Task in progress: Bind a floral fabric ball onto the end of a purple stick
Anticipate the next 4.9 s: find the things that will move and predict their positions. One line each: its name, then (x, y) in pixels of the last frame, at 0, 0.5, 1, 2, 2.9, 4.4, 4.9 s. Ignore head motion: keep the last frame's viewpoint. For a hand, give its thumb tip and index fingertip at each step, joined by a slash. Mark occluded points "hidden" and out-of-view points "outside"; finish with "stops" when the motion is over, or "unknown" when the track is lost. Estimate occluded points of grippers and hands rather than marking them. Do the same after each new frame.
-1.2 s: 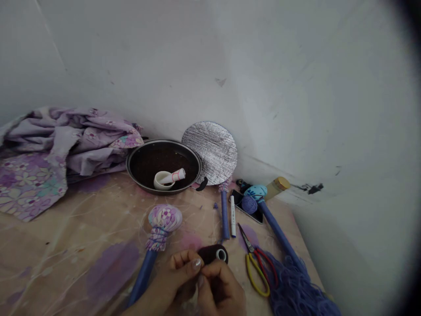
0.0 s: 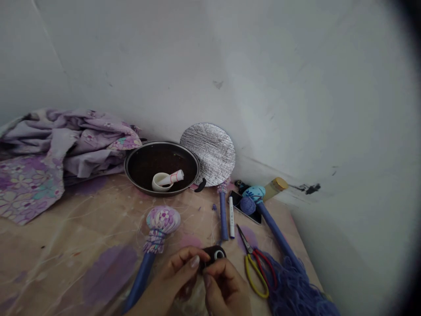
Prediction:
sewing needle with dark thread: (203, 271) (204, 271) (203, 275) (208, 273) (244, 235) (331, 156) (328, 153)
left hand: (202, 258)/(205, 262) (202, 266)/(199, 248) (202, 272)/(205, 278) (185, 275)/(179, 283) (174, 275)/(169, 287) (203, 234)/(209, 225) (237, 225)/(237, 238)

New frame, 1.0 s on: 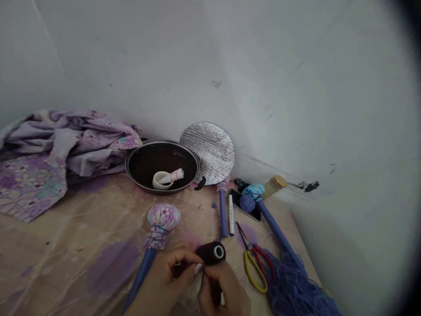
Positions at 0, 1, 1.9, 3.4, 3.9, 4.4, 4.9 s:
sewing needle with dark thread: (203, 269) (207, 267) (242, 230) (324, 152) (321, 149) (354, 215) (235, 231)
left hand: (202, 266)/(205, 271) (185, 268)/(179, 276) (175, 269)/(170, 280) (202, 229)/(208, 221) (235, 220)/(236, 233) (215, 230)/(211, 239) (236, 232)/(235, 240)

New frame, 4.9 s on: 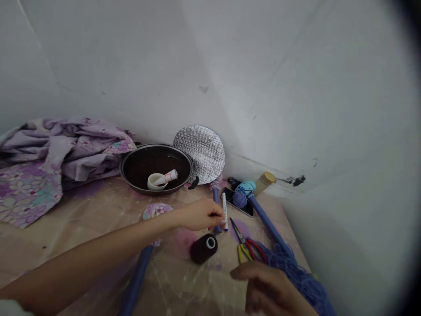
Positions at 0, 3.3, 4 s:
dark maroon thread spool: (204, 248) (204, 248) (206, 204)
red and yellow scissors: (245, 247) (227, 261) (219, 195)
sewing needle with dark thread: (225, 223) (168, 298) (173, 288)
left hand: (225, 223)/(225, 231) (158, 296)/outside (162, 291)/(172, 307)

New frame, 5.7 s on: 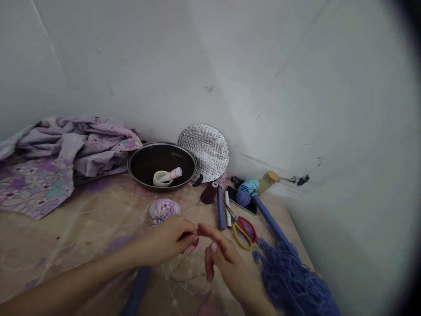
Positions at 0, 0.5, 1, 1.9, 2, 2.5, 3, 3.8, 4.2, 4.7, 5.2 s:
sewing needle with dark thread: (191, 251) (204, 246) (207, 249) (197, 262) (196, 261) (197, 260) (196, 262) stops
left hand: (197, 238)/(193, 253) (203, 244)/(199, 254) (200, 257)/(191, 264) (199, 258)/(194, 269) (199, 257)/(193, 269) (195, 257)/(196, 269) (191, 265)/(191, 275) (196, 258)/(193, 275) (199, 274)/(189, 281) (198, 262)/(197, 277) (198, 274)/(196, 288)
right hand: (210, 242)/(201, 228) (209, 244)/(209, 251) (223, 238)/(222, 244) (201, 262)/(194, 247) (198, 260)/(192, 257) (202, 255)/(204, 266) (201, 256)/(204, 267) stops

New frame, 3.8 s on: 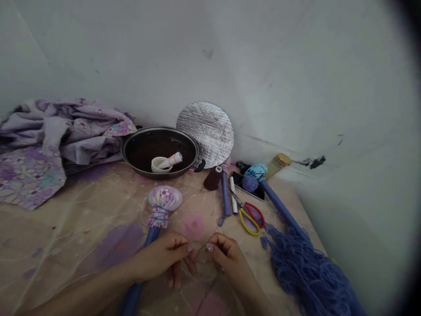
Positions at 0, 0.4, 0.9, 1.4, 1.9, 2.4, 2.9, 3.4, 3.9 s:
left hand: (199, 246)/(196, 263) (203, 264)/(192, 270) (201, 251)/(202, 265) (202, 263)/(200, 276) (196, 244)/(191, 250) (198, 248)/(207, 255) (196, 267)/(193, 268) (195, 260)/(190, 261) (191, 252)/(190, 258)
right hand: (207, 244)/(211, 255) (206, 245)/(209, 256) (207, 245)/(212, 257) (206, 245)/(211, 257) (205, 247)/(205, 256) (203, 260)/(199, 267) (205, 253)/(203, 262) (208, 247)/(205, 257) (212, 245)/(209, 254)

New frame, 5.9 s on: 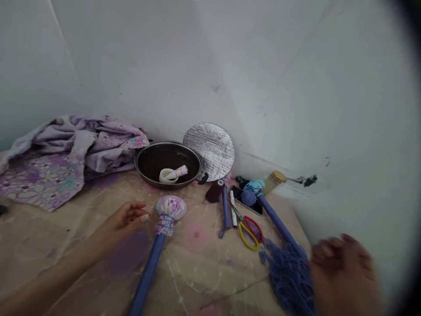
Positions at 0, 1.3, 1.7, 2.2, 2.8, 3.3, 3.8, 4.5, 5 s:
purple stick with floral fabric ball: (162, 233) (186, 236) (192, 239) (189, 236) (190, 240) (190, 232) (188, 230) (188, 232) (188, 233)
sewing needle with dark thread: hidden (216, 226) (215, 224) (215, 224) (214, 225) (205, 227) (197, 232) (194, 236) (194, 237)
left hand: (147, 219)/(148, 209) (186, 224)/(195, 217) (190, 230)/(196, 216) (191, 232)/(195, 222) (190, 232)/(197, 219) (189, 223)/(193, 218) (187, 221)/(193, 217) (186, 222)/(193, 217) (187, 225)/(194, 219)

